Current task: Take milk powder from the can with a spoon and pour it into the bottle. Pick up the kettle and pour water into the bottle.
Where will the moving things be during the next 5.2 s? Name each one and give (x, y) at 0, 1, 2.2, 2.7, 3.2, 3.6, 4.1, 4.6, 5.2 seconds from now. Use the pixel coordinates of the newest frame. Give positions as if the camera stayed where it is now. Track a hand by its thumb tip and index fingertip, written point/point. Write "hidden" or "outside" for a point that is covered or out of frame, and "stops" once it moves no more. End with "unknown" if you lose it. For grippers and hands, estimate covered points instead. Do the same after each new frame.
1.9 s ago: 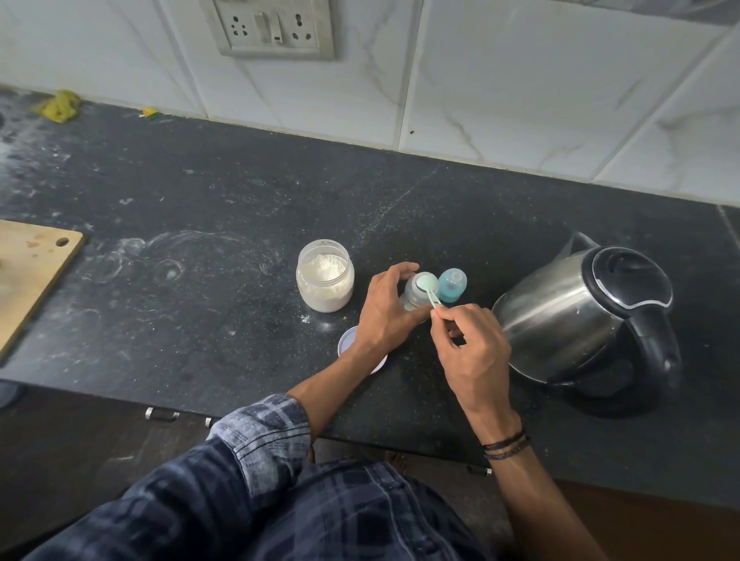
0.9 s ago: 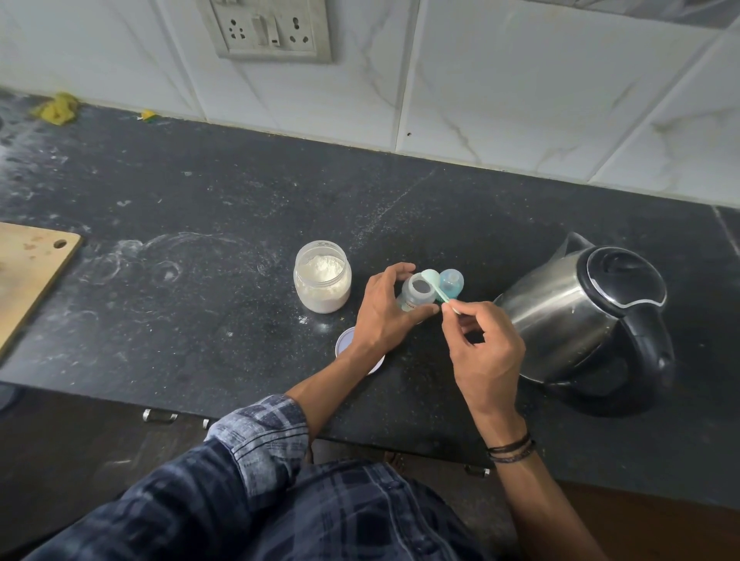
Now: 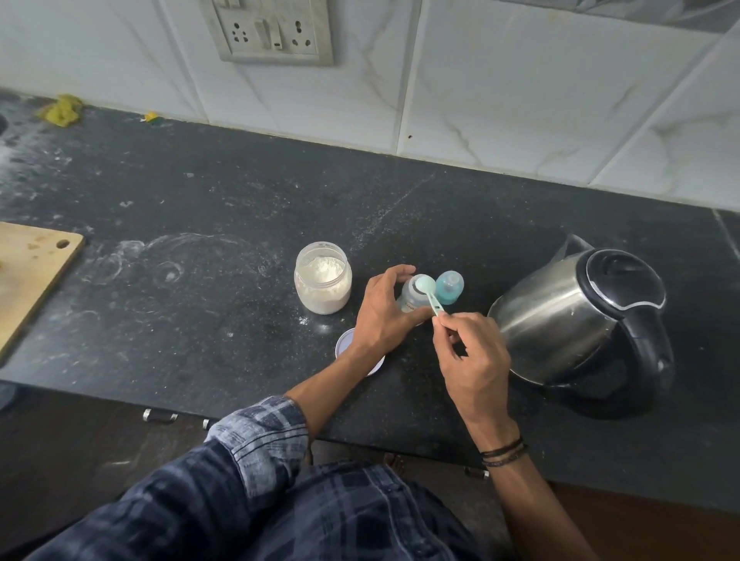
small mint-green measuring spoon: (430, 293) (357, 258) (329, 272) stops
small clear baby bottle: (412, 295) (407, 307) (407, 307) (414, 299) (429, 300) (443, 304) (442, 305) (439, 303) (437, 301)
steel electric kettle with black handle: (578, 317) (578, 317) (578, 317) (578, 317) (578, 317) (578, 317) (582, 319) (575, 321) (554, 337)
left hand: (436, 309)/(412, 270) (391, 338)/(379, 309) (392, 333)/(384, 302) (429, 318)/(409, 277) (434, 315)/(424, 281) (448, 319)/(433, 282) (446, 318)/(432, 285) (444, 318)/(433, 284) (448, 317)/(441, 290)
right hand: (439, 323)/(444, 319) (379, 256)/(379, 261) (461, 281)/(455, 282) (461, 313)/(461, 309) (513, 349)/(511, 344) (662, 358)/(667, 354) (629, 354)/(658, 355) (626, 336)/(657, 356) (630, 335)/(649, 326)

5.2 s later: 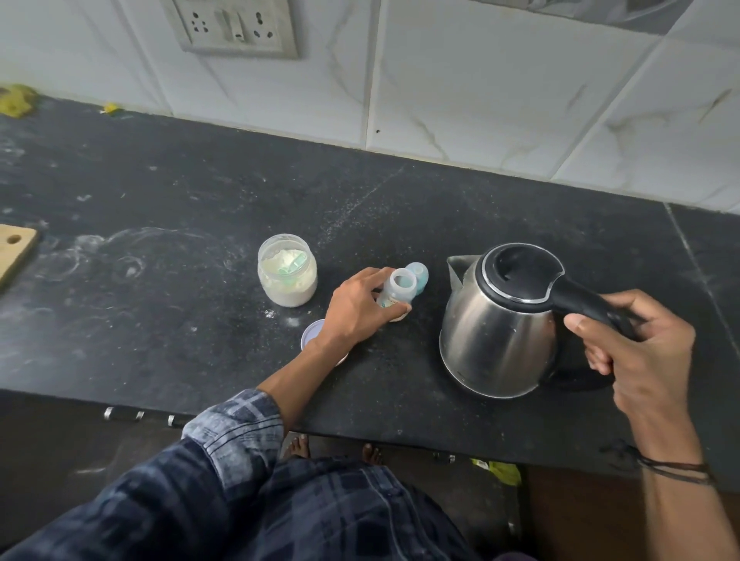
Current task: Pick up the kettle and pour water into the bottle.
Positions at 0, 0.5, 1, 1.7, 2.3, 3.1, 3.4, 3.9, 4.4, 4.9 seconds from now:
small clear baby bottle: (398, 290) (396, 275) (393, 274) (384, 274) (379, 276) (377, 277) stops
steel electric kettle with black handle: (506, 322) (491, 310) (482, 302) (475, 299) (470, 297) stops
left hand: (411, 307)/(404, 281) (407, 292)/(401, 264) (404, 294)/(397, 265) (396, 293)/(389, 262) (390, 294)/(381, 263) (389, 296)/(378, 263) (386, 296)/(375, 264) stops
right hand: (571, 316)/(587, 307) (546, 291)/(556, 278) (528, 275)/(539, 264) (509, 266)/(524, 254) (496, 263)/(515, 251) (488, 261)/(508, 250) stops

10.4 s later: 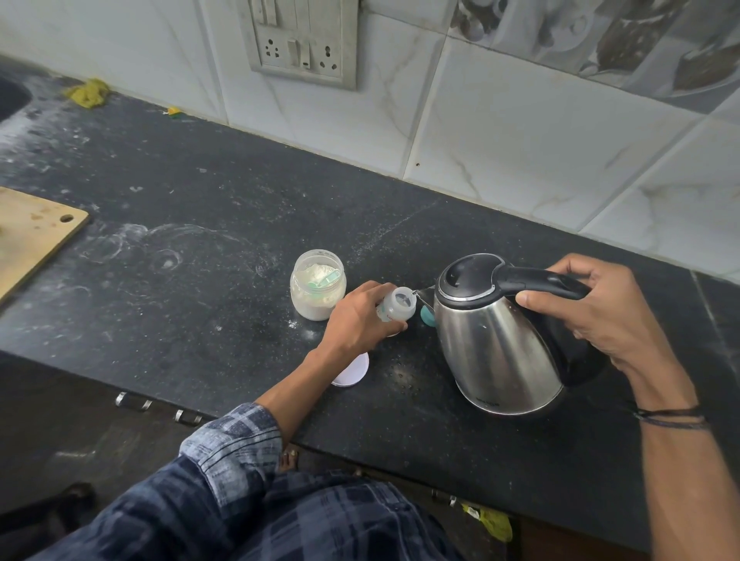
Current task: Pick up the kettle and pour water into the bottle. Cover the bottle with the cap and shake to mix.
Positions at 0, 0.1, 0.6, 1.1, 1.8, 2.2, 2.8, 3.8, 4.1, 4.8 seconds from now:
small clear baby bottle: (397, 305) (397, 305) (396, 307) (396, 306) (396, 306) (398, 308) (411, 312) (413, 324) stops
steel electric kettle with black handle: (495, 335) (495, 335) (496, 335) (495, 335) (495, 335) (496, 335) (506, 340) (545, 357) (555, 358) (561, 355)
left hand: (405, 325)/(397, 293) (405, 325)/(398, 292) (404, 325)/(399, 296) (404, 325)/(400, 297) (404, 327)/(399, 297) (410, 327)/(403, 301) (425, 327)/(416, 297) (424, 340)/(419, 310) stops
right hand: (517, 296)/(539, 290) (517, 296)/(539, 290) (518, 295)/(539, 289) (517, 296)/(539, 290) (517, 296)/(539, 290) (519, 295)/(541, 290) (537, 306)/(561, 303) (610, 364)/(640, 384) (620, 377)/(646, 399) (606, 374)/(632, 399)

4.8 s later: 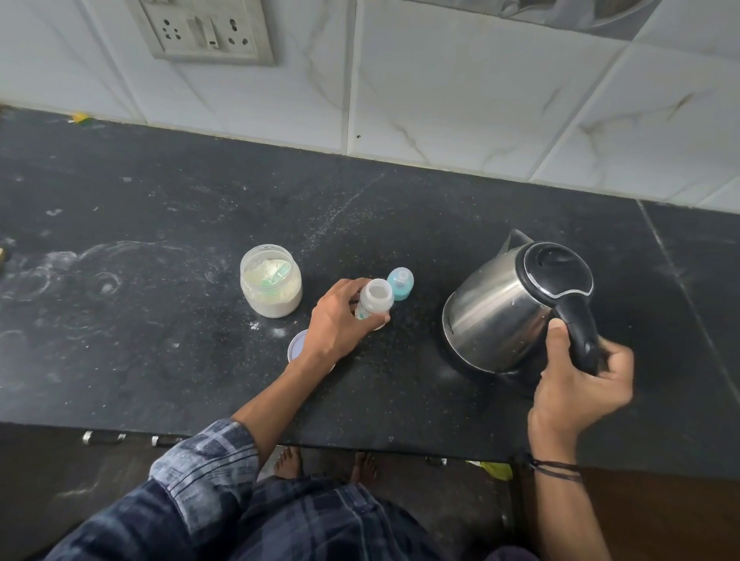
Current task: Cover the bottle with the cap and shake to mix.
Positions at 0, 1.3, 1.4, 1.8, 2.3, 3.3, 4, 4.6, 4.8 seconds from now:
teal bottle cap with clear dome: (400, 283) (409, 276) (418, 267) (392, 276) (382, 287) stops
right hand: (560, 318)/(587, 338) (405, 286)/(405, 257) (412, 277)/(416, 244) (385, 293)/(385, 256) (378, 303)/(374, 268) (365, 294)/(375, 258) (373, 298)/(378, 254) (375, 288)/(385, 252) (380, 291)/(378, 256)

